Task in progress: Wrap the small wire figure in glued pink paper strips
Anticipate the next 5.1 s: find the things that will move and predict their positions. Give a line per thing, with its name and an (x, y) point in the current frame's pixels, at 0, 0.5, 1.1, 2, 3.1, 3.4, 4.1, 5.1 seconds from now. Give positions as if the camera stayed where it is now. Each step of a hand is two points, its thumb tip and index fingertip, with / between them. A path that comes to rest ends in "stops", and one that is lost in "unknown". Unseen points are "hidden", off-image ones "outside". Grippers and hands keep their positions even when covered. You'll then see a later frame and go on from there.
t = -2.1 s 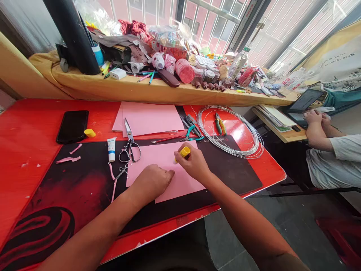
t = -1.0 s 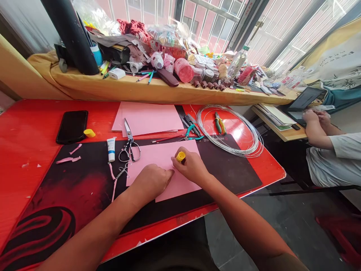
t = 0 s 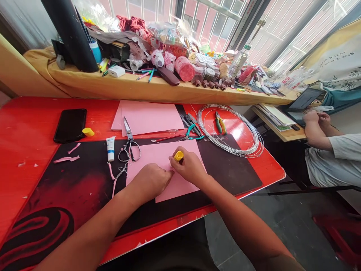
yellow glue stick: (178, 156) (179, 157) (179, 158) (189, 161) (185, 161) (184, 164) (193, 166) (193, 177)
small pink paper strip: hidden (169, 161) (169, 162) (172, 163) (172, 166) (172, 169) (173, 172) (171, 169)
left hand: (166, 175)/(168, 176) (165, 163)/(167, 164) (166, 163)/(163, 168) (166, 163)/(168, 160) (168, 164)/(166, 168) (168, 165)/(166, 170) (167, 168)/(166, 171) (164, 165)/(164, 169)
right hand: (171, 158)/(176, 160) (171, 159)/(177, 160) (171, 160)/(176, 162) (180, 159)/(184, 163) (174, 164)/(179, 165) (173, 167)/(177, 167) (183, 166)/(187, 169) (189, 181)/(188, 177)

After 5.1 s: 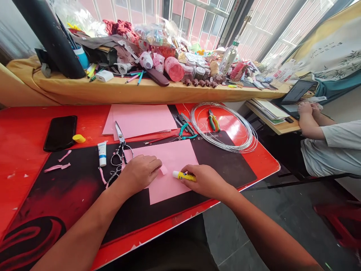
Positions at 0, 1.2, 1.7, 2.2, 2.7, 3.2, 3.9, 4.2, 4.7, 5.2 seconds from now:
yellow glue stick: (184, 176) (203, 142) (200, 143) (202, 144) (202, 147) stops
small pink paper strip: (164, 170) (163, 170) (163, 168) (152, 158) (133, 144) (133, 143) (145, 151) (145, 151) (146, 152) (143, 139)
left hand: (156, 167)/(157, 170) (156, 167)/(158, 171) (156, 166)/(158, 169) (144, 155)/(147, 158) (123, 147)/(125, 147) (124, 147)/(126, 147) (133, 151)/(138, 154) (134, 151)/(139, 153) (136, 151)/(141, 152) (106, 153)/(101, 156)
right hand: (181, 180)/(181, 177) (201, 144)/(202, 140) (199, 145)/(199, 142) (201, 144)/(200, 141) (199, 149)/(202, 147) (205, 154)/(207, 150) (158, 152)/(158, 153) (151, 152)/(155, 157) (150, 154)/(154, 157) (149, 142)/(152, 145)

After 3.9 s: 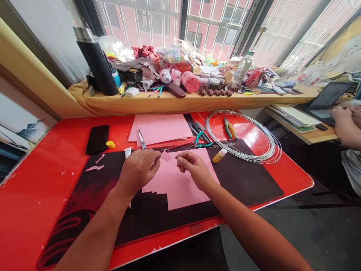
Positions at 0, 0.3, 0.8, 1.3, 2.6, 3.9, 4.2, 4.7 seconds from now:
small pink paper strip: (166, 157) (166, 157) (167, 158) (164, 145) (179, 141) (177, 142) (174, 144) (161, 161)
small wire figure partly wrapped in pink: (136, 181) (136, 181) (136, 181) (136, 181) (172, 159) (175, 165) (168, 155) (152, 141)
left hand: (156, 156)/(159, 160) (157, 156)/(161, 159) (159, 157)/(162, 157) (132, 157)/(128, 160) (172, 166)/(174, 169) (170, 166)/(169, 171) (167, 157)/(165, 162) (153, 147)/(151, 152)
right hand: (177, 158)/(177, 160) (172, 158)/(175, 163) (171, 160)/(174, 163) (169, 148)/(171, 152) (182, 142)/(184, 146) (181, 144)/(183, 148) (179, 146)/(180, 150) (165, 161)/(168, 164)

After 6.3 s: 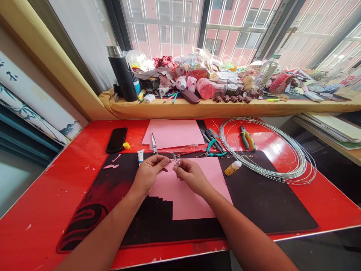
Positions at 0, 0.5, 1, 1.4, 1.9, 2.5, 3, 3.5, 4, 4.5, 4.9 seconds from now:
small wire figure partly wrapped in pink: (175, 159) (177, 162) (175, 166) (175, 166) (173, 155) (176, 158) stops
left hand: (171, 159)/(169, 160) (172, 161)/(171, 162) (171, 165)/(169, 168) (172, 165)/(169, 169) (167, 157)/(165, 159) (171, 159)/(170, 160) (172, 161)/(171, 163) stops

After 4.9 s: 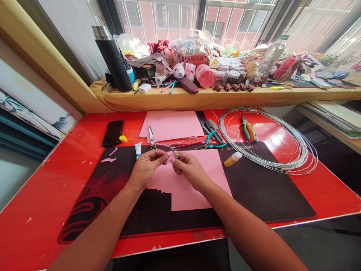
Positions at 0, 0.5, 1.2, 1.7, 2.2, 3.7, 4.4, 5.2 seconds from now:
right hand: (169, 159)/(172, 164) (172, 156)/(174, 161) (175, 157)/(177, 159) (175, 156)/(177, 158) (175, 156)/(175, 159) (172, 156)/(170, 157) stops

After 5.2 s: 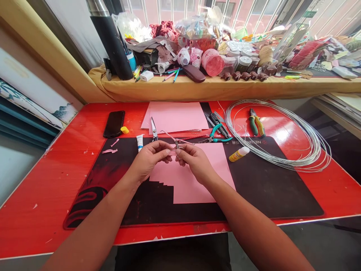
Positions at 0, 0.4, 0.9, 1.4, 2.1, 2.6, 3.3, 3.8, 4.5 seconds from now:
left hand: (173, 150)/(172, 148) (173, 147)/(173, 151) (175, 152)/(171, 152) (175, 153)/(171, 152) (176, 156)/(170, 154) (175, 157)/(170, 151) stops

